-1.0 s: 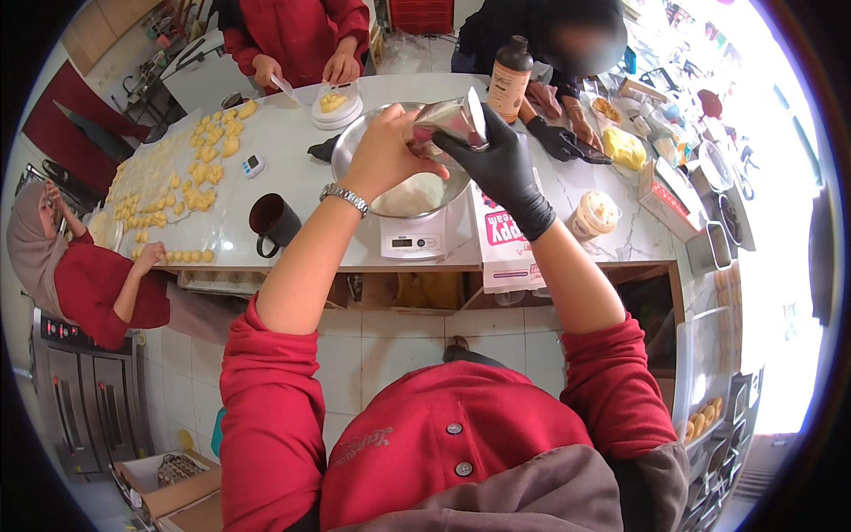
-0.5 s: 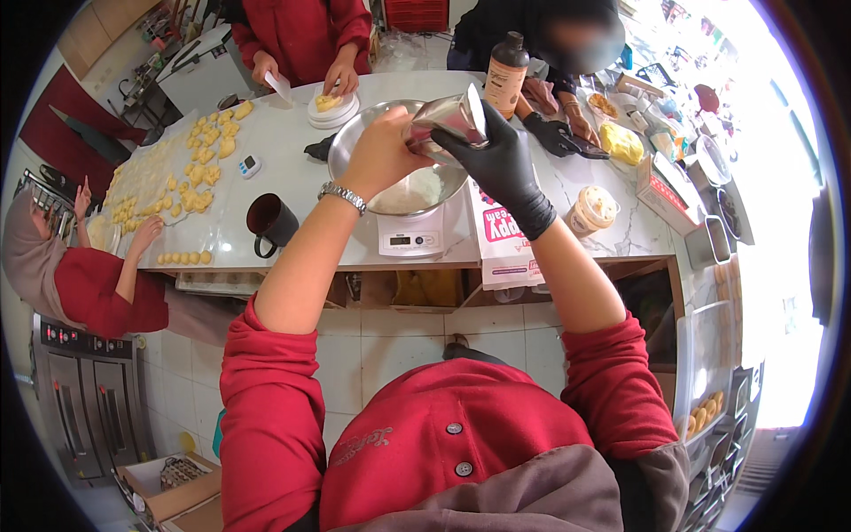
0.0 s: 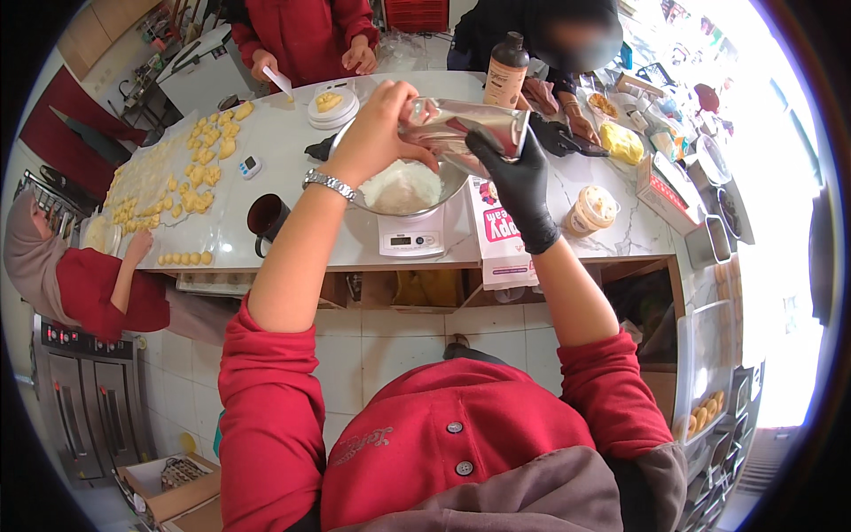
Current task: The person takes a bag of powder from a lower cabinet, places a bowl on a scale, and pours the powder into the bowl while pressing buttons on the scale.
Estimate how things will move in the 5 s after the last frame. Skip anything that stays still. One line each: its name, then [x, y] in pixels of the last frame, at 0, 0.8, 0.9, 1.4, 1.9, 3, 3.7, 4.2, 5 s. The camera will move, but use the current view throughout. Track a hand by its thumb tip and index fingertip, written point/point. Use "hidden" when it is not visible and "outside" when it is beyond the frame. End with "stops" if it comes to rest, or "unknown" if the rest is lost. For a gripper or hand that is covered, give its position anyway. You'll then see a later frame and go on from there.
silver foil powder bag: [465, 129] [510, 103] [469, 141] [466, 135] [436, 128] [441, 135] [444, 132] [446, 134] [443, 139]
left hand: [436, 159]/[415, 103] [286, 233]/[284, 234] [286, 232]/[284, 233] [314, 223]/[300, 214] [432, 177]/[398, 107] [416, 171]/[405, 120] [427, 168]/[406, 116] [416, 158]/[412, 118] [424, 163]/[416, 118]
right hand: [474, 141]/[488, 120] [528, 131]/[538, 121] [481, 152]/[495, 140] [479, 151]/[495, 136] [447, 142]/[463, 111] [445, 154]/[461, 114] [448, 150]/[466, 116] [448, 150]/[466, 114] [445, 160]/[464, 125]

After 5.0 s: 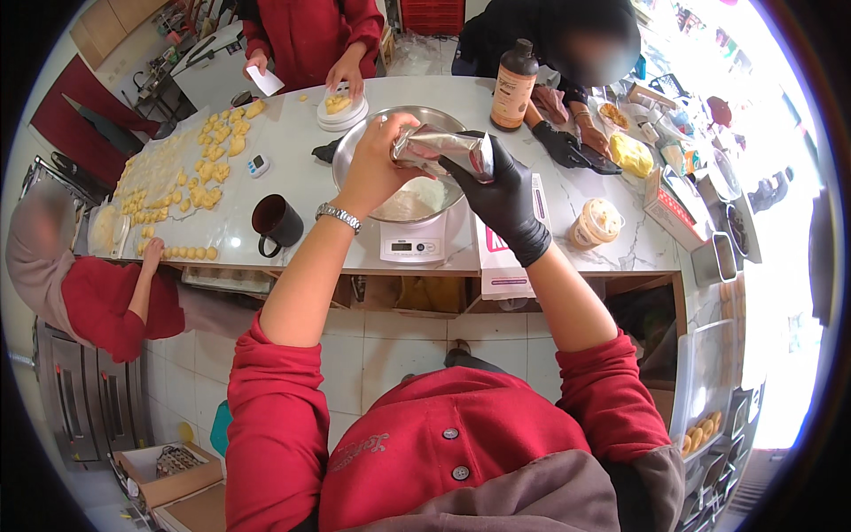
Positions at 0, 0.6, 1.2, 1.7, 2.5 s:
silver foil powder bag: [444, 148] [458, 142] [525, 181] [537, 184] outside
left hand: [426, 170]/[418, 126] [428, 159]/[396, 96] [447, 302]/[416, 250] [452, 315]/[407, 272] outside
right hand: [445, 169]/[465, 134] [465, 160]/[485, 140] [520, 218]/[515, 200] [537, 220]/[511, 219] outside

